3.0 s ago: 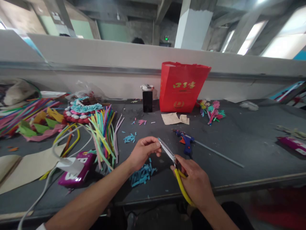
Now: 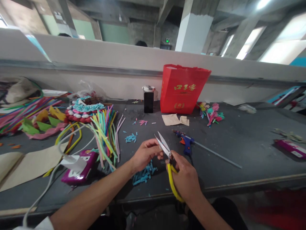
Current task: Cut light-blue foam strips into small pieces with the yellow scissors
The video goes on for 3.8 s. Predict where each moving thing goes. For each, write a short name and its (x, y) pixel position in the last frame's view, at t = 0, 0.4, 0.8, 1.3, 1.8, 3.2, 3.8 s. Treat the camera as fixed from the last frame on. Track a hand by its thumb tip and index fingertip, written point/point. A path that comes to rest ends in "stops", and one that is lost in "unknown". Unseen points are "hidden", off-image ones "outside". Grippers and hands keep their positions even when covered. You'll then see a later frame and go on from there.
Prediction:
yellow and red handled scissors: (170, 160) (177, 157) (178, 151) (181, 152) (180, 155) (166, 159) (165, 159)
small light-blue foam piece: (159, 143) (161, 144) (164, 149) (167, 156) hidden (158, 144) (158, 143)
left hand: (164, 148)/(164, 148) (163, 146)/(161, 148) (165, 156)/(164, 158) (165, 156)/(165, 157) (168, 161)/(166, 160) (161, 145)/(159, 144) (161, 145)/(159, 143)
right hand: (171, 162)/(170, 152) (171, 158)/(174, 152) (166, 154)/(172, 147) (171, 154)/(175, 145) (170, 157)/(172, 148) (164, 160)/(166, 152) (162, 160)/(166, 151)

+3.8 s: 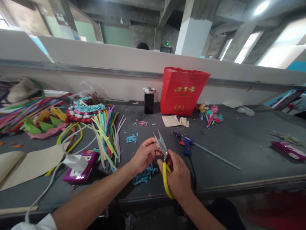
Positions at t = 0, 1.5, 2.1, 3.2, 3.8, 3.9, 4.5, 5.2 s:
yellow and red handled scissors: (165, 159) (165, 156) (168, 161) (173, 161) (182, 160) (188, 161) (197, 160) (204, 160)
small light-blue foam piece: (158, 144) (160, 144) (157, 139) (156, 137) (147, 132) hidden hidden hidden
left hand: (161, 145)/(160, 143) (161, 145)/(159, 145) (159, 142)/(157, 141) (158, 141)/(156, 141) (146, 136)/(147, 136) (142, 137)/(144, 136) (170, 148)/(165, 137) unknown
right hand: (162, 160)/(166, 151) (162, 158)/(164, 150) (163, 164)/(168, 154) (168, 163)/(172, 155) (175, 162)/(177, 156) (179, 162)/(179, 156) (189, 161)/(187, 155) (197, 160)/(194, 154)

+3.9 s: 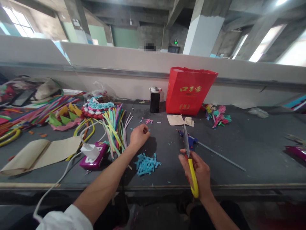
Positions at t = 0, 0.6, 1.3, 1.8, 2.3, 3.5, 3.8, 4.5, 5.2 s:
yellow and red handled scissors: (189, 157) (198, 156) (206, 157) (202, 156) (197, 155) (178, 156) (174, 152) (167, 151) (167, 152)
left hand: (147, 133)/(149, 132) (173, 145)/(169, 134) unknown
right hand: (180, 157)/(181, 152) (191, 157)/(190, 151) (198, 157)/(196, 151) (195, 156)/(193, 151) (191, 156)/(190, 150) (175, 157)/(177, 148) (171, 153)/(173, 145) (167, 152)/(166, 145) (170, 154)/(167, 147)

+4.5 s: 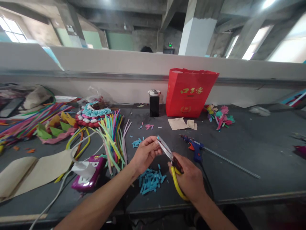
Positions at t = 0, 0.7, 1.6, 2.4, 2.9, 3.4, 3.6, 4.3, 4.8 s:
yellow and red handled scissors: (173, 162) (173, 162) (172, 163) (176, 164) (173, 161) (169, 160) (168, 159) (163, 155) (164, 156)
small light-blue foam piece: (158, 138) (158, 139) (158, 139) (160, 142) (164, 147) (168, 152) stops
left hand: (160, 143)/(159, 142) (160, 142)/(159, 144) (159, 143)/(159, 144) (162, 145)/(161, 147) (170, 158)/(169, 157) (169, 155)/(167, 155) stops
right hand: (173, 163)/(171, 155) (177, 165)/(172, 156) (175, 164)/(171, 156) (173, 164)/(175, 157) (175, 166)/(175, 153) (172, 132)/(175, 126) (156, 114)/(163, 110) (149, 108)/(159, 105) (153, 107)/(157, 106)

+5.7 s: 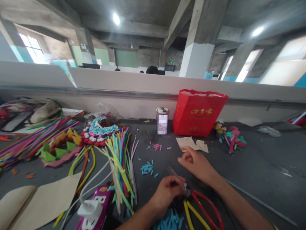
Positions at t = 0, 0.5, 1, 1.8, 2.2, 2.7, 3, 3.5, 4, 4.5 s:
yellow and red handled scissors: (187, 194) (187, 191) (207, 185) hidden hidden (198, 185) (202, 186) (204, 189) (202, 192) (199, 203)
small light-blue foam piece: (185, 185) (185, 183) (190, 188) (189, 188) (188, 189) hidden hidden hidden hidden (181, 173)
left hand: (189, 190)/(185, 189) (188, 188)/(185, 186) (189, 189)/(188, 190) (185, 193)/(186, 197) (184, 190)/(185, 191) (190, 196)/(189, 196) (197, 202)/(194, 198) (198, 202)/(193, 201) (195, 206)/(193, 204) (184, 179)/(181, 179)
right hand: (179, 158)/(179, 149) (198, 210)/(191, 182) (198, 195)/(196, 182) unknown

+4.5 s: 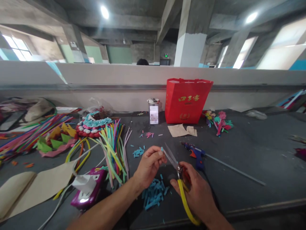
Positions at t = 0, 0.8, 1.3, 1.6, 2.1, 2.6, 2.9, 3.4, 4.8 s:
yellow and red handled scissors: (180, 174) (177, 175) (176, 174) (175, 173) (175, 174) (175, 174) (175, 172) (190, 164) (188, 160)
small light-blue foam piece: (162, 149) (161, 148) (160, 147) (161, 147) (160, 148) (160, 148) (162, 149) (172, 159) hidden
left hand: (163, 153)/(162, 154) (163, 153)/(162, 154) (162, 152)/(161, 153) (162, 152)/(160, 153) (162, 152)/(160, 153) (162, 152)/(160, 153) (163, 153)/(161, 154) (171, 164)/(171, 164) (153, 164)/(159, 164)
right hand: (174, 180)/(180, 165) (171, 179)/(176, 167) (170, 177)/(174, 165) (170, 177)/(175, 164) (172, 176)/(174, 165) (172, 174)/(174, 166) (172, 174)/(175, 166) (179, 166)/(182, 159) (177, 162)/(180, 156)

